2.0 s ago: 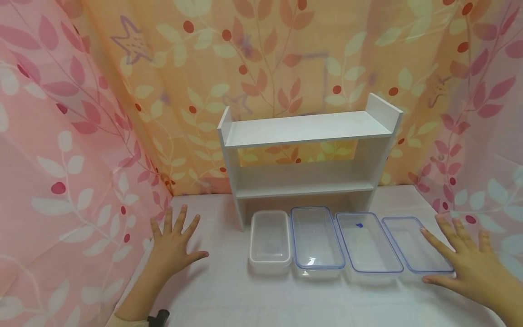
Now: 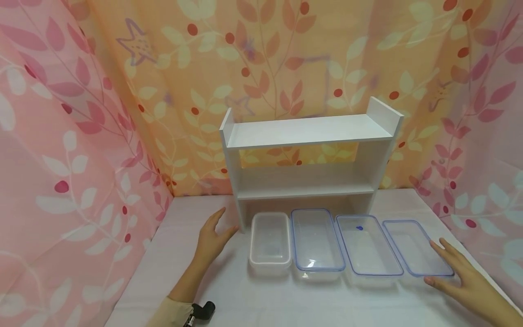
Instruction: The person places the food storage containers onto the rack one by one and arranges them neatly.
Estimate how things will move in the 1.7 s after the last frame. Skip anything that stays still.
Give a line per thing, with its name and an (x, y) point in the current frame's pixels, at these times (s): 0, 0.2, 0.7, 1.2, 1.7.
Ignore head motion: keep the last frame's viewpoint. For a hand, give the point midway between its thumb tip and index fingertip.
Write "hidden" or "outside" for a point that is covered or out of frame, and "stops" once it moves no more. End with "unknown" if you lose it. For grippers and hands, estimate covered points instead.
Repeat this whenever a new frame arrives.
left hand: (229, 219) (231, 217) (238, 212) stops

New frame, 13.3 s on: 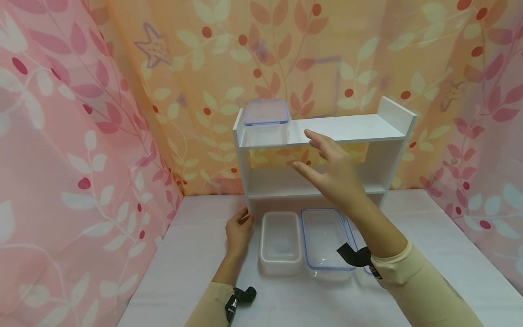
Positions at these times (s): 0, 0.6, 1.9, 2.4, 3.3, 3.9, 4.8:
right hand: (298, 149) (327, 170) (367, 212) (377, 224) (388, 241) (387, 248) (389, 260)

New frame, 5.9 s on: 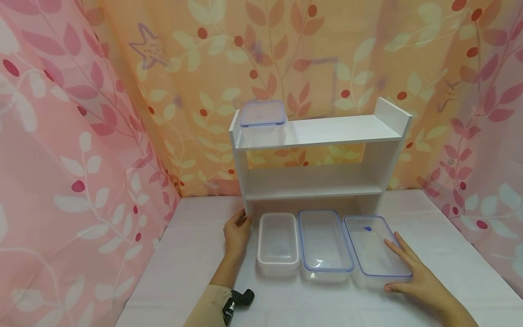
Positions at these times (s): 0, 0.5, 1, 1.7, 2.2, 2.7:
large clear container with blue vent on lid: (376, 249) (377, 248) (379, 247) (383, 243) (387, 234) (391, 226)
right hand: (387, 266) (388, 265) (390, 264) (396, 259) (402, 250) (408, 243)

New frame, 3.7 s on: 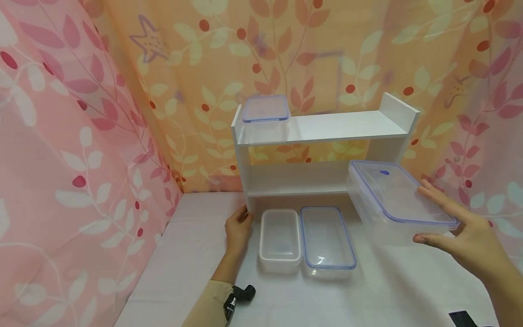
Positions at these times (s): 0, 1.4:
large clear container with blue vent on lid: (397, 202) (404, 160)
right hand: (420, 215) (432, 164)

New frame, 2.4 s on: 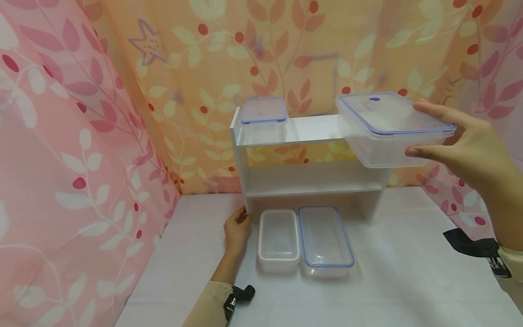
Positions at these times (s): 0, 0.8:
large clear container with blue vent on lid: (391, 128) (377, 111)
right hand: (414, 127) (396, 109)

